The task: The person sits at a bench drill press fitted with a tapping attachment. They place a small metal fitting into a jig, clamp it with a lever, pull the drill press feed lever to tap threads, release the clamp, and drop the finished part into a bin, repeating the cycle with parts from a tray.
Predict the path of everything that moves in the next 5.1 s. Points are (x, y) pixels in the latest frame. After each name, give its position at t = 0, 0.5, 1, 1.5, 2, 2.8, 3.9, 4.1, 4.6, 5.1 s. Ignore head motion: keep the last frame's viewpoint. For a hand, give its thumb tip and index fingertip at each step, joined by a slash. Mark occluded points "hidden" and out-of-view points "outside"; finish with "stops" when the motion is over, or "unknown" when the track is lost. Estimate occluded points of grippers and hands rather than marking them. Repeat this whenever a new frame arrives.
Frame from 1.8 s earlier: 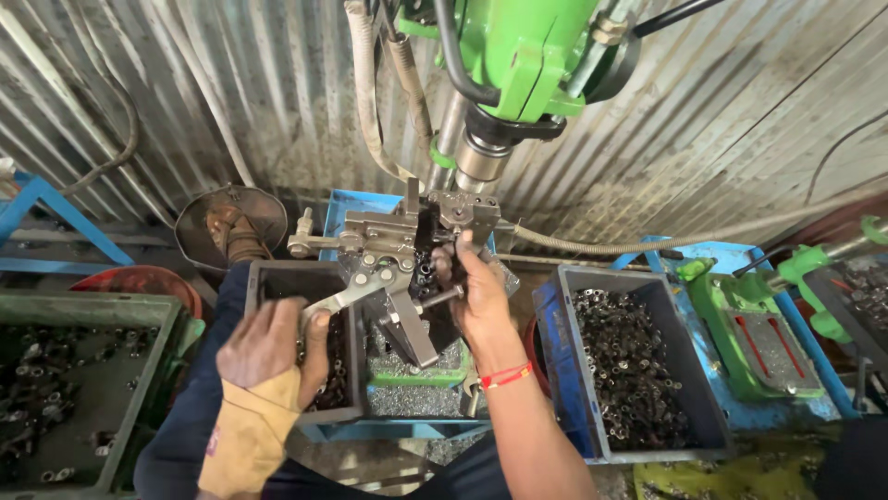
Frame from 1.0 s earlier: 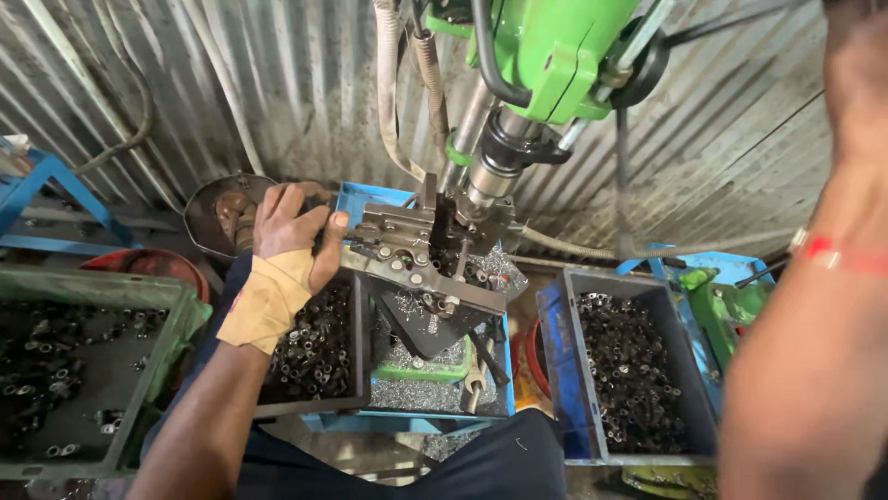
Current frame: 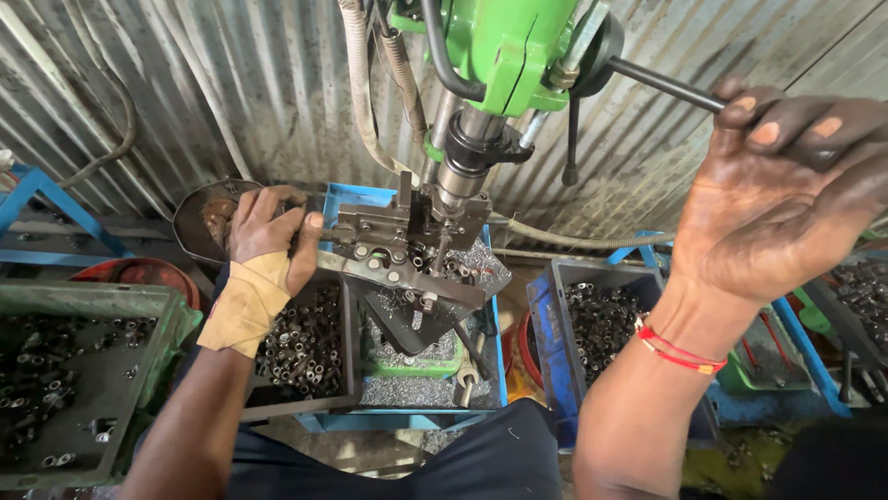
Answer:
silver toggle clamp lever: (330, 261) (328, 257) (328, 252) (355, 287) (352, 292) (347, 290) (348, 251) (344, 252) stops
black drill press feed lever: (687, 93) (690, 88) (617, 140) outside outside outside outside (750, 40) (731, 62) (725, 78)
left hand: (317, 220)/(309, 219) (315, 213)/(306, 213) (310, 217)/(307, 201) (341, 322)/(324, 322) (339, 325)/(320, 329) (326, 311)/(310, 309) (332, 210)/(324, 209) (330, 209)/(320, 210) stops
right hand: outside/(796, 164) outside/(806, 162) (718, 199)/(693, 185) (479, 230)/(471, 236) (439, 308)/(445, 286) (467, 229)/(469, 227) outside outside outside outside/(854, 157)

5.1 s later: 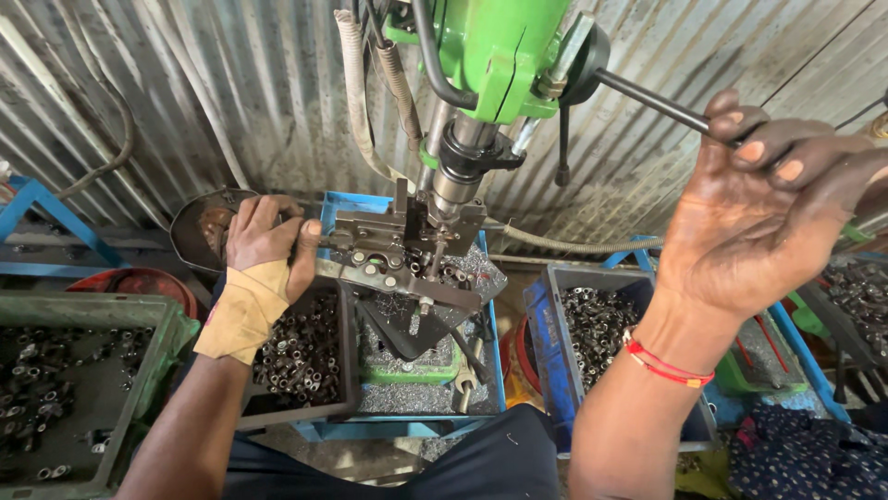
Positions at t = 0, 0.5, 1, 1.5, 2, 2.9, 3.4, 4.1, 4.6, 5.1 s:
silver toggle clamp lever: (327, 268) (332, 268) (342, 301) (345, 307) (339, 313) (337, 307) (331, 268) (332, 266) (322, 265) (318, 264)
black drill press feed lever: (673, 110) (669, 17) (669, 17) (669, 17) (669, 17) (669, 17) (669, 17) (703, 78) (678, 90) (679, 104)
small metal fitting: hidden hidden (454, 250) (413, 340) hidden hidden hidden hidden hidden hidden
left hand: (316, 227)/(305, 228) (321, 226)/(310, 229) (328, 345)/(312, 315) (334, 346)/(319, 320) (330, 351)/(313, 321) (321, 347)/(308, 325) (321, 230)/(313, 222) (316, 226)/(309, 218) (306, 224)/(300, 223) (301, 225)/(296, 228)
right hand: outside/(781, 182) (710, 223)/(687, 206) (469, 237)/(453, 246) (412, 343)/(409, 335) (331, 365)/(322, 330) (455, 257)/(450, 249) (600, 142)/(566, 142) outside/(834, 74) outside/(845, 135) outside/(829, 191)

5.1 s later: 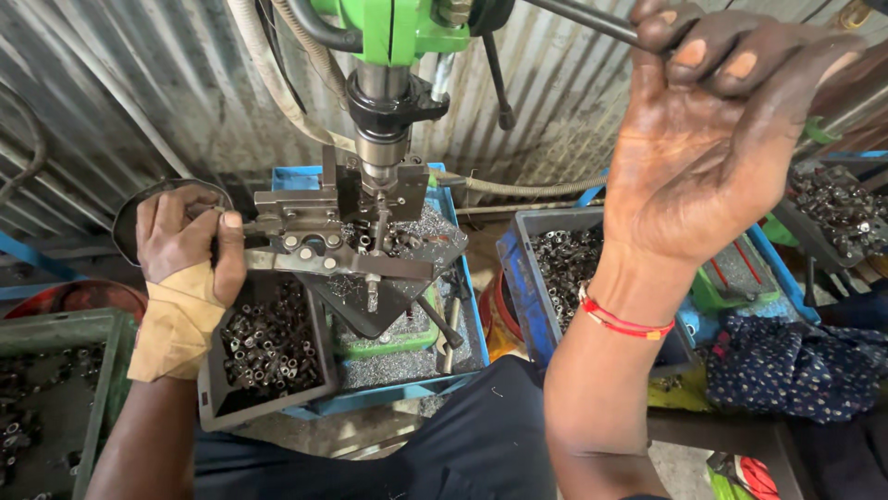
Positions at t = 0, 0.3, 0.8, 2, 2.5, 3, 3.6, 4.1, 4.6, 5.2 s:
silver toggle clamp lever: (262, 260) (261, 259) (278, 290) (284, 303) (288, 302) (289, 304) (292, 304) (285, 257) (286, 254) (273, 256)
black drill press feed lever: (597, 21) (569, 49) hidden hidden hidden hidden hidden outside outside (615, 2)
small metal fitting: hidden hidden hidden hidden (410, 254) (409, 243) (408, 227) hidden hidden hidden
left hand: (233, 221)/(228, 225) (231, 218)/(226, 219) (258, 325)/(244, 311) (276, 331)/(262, 330) (281, 333)/(267, 334) (284, 333)/(269, 338) (288, 330)/(274, 343) (261, 218)/(249, 214) (261, 211)/(247, 216) (248, 211)/(236, 214)
right hand: (858, 118)/(765, 98) (789, 135)/(700, 133) (462, 206)/(450, 202) (396, 296)/(397, 288) (418, 260)/(427, 243) (415, 242)/(407, 206) (427, 225)/(430, 217) (539, 95)/(510, 104) unknown

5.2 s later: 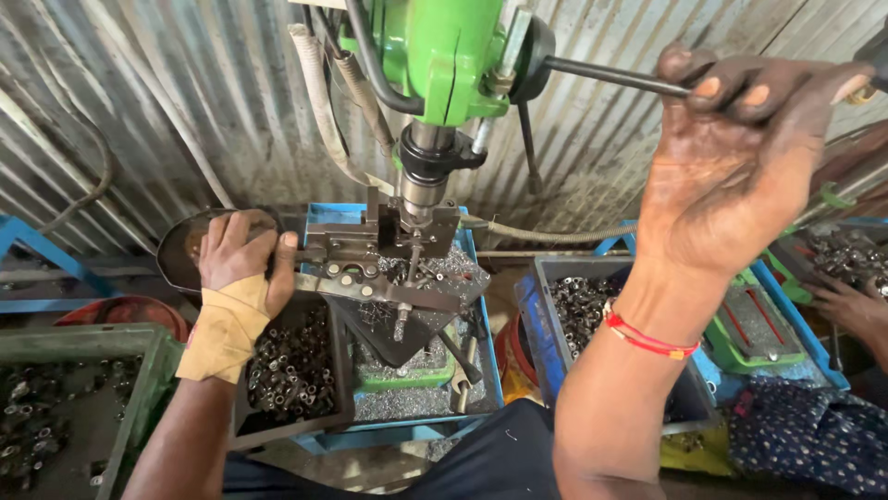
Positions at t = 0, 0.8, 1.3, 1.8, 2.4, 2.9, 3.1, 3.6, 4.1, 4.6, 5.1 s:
silver toggle clamp lever: (308, 282) (307, 282) (309, 288) (322, 315) (322, 319) (321, 317) (320, 317) (315, 279) (319, 279) (309, 277) (302, 280)
black drill press feed lever: (631, 81) (623, 102) (597, 14) (597, 14) (597, 14) (597, 14) (597, 14) (597, 14) outside (626, 69) (614, 85)
left hand: (291, 240)/(280, 241) (293, 242)/(278, 242) (282, 265)/(281, 247) (309, 350)/(297, 336) (313, 348)/(302, 342) (310, 347)/(300, 345) (308, 347)/(297, 347) (295, 244)/(282, 235) (299, 241)/(289, 237) (288, 236)/(282, 235) (283, 237)/(276, 237)
right hand: (873, 122)/(809, 79) (818, 163)/(757, 152) (678, 209)/(661, 190) (445, 246)/(436, 249) (416, 319)/(416, 287) (434, 255)/(429, 249) (432, 244)/(433, 242) (555, 141)/(531, 149) outside (866, 82)/(781, 61) (852, 132)/(777, 111)

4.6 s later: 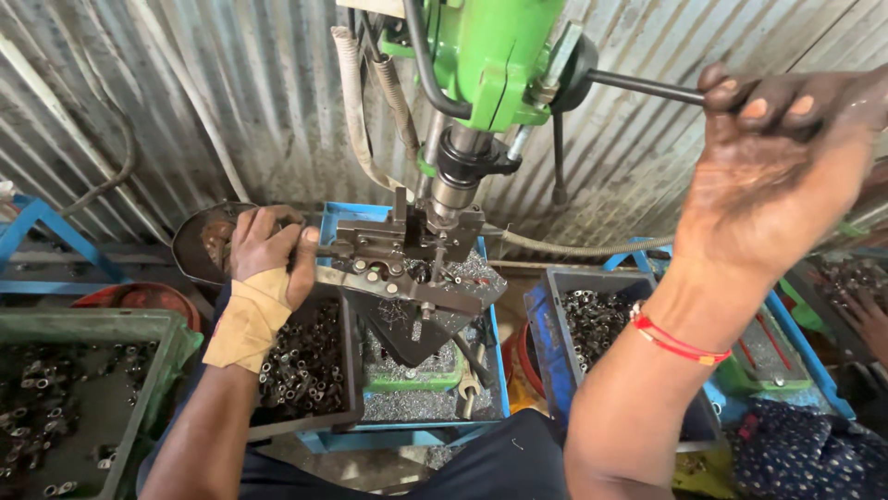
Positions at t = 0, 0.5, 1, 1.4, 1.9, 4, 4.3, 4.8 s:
silver toggle clamp lever: (329, 275) (322, 277) (322, 277) (325, 295) (335, 312) (335, 278) (333, 280) (327, 280)
black drill press feed lever: (659, 90) (646, 105) (634, 119) (615, 82) (599, 51) hidden (661, 80) (645, 98)
left hand: (312, 233)/(305, 233) (307, 234)/(299, 234) (306, 232)/(299, 233) (290, 279)/(284, 247) (315, 341)/(308, 338) (329, 228)/(308, 239) (327, 230)/(305, 242) (319, 229)/(302, 235)
right hand: outside/(814, 91) (883, 162)/(810, 138) (826, 201)/(765, 185) (649, 211)/(649, 206) (453, 263)/(449, 265) unknown

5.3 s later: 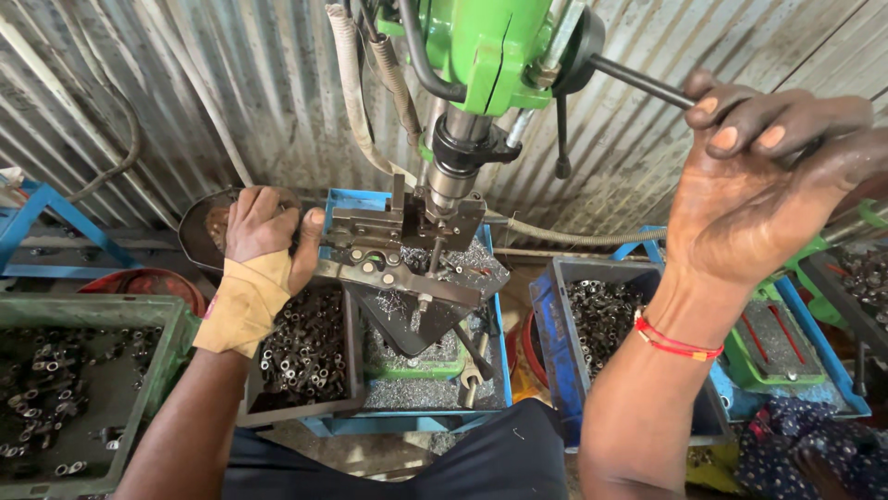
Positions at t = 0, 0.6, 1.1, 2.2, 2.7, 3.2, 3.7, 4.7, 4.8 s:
silver toggle clamp lever: (329, 269) (327, 277) (341, 298) (342, 297) (337, 294) (331, 268) stops
black drill press feed lever: (656, 89) (651, 40) (647, 3) (647, 3) (647, 3) (647, 3) outside (668, 84) (667, 87)
small metal fitting: hidden hidden hidden (457, 276) (436, 240) hidden hidden hidden hidden
left hand: (319, 216)/(302, 220) (306, 246)/(296, 219) (328, 328)/(317, 321) (328, 326)/(314, 330) (314, 314)/(303, 321) (311, 230)/(301, 221) (321, 224)/(310, 223) (313, 223)/(305, 224) (313, 224)/(305, 225)
right hand: (876, 172)/(778, 158) (759, 192)/(725, 160) (457, 237)/(450, 245) (471, 271)/(462, 257) (450, 252)/(451, 241) (542, 186)/(537, 182) outside (881, 160)/(783, 153) (878, 164)/(778, 161)

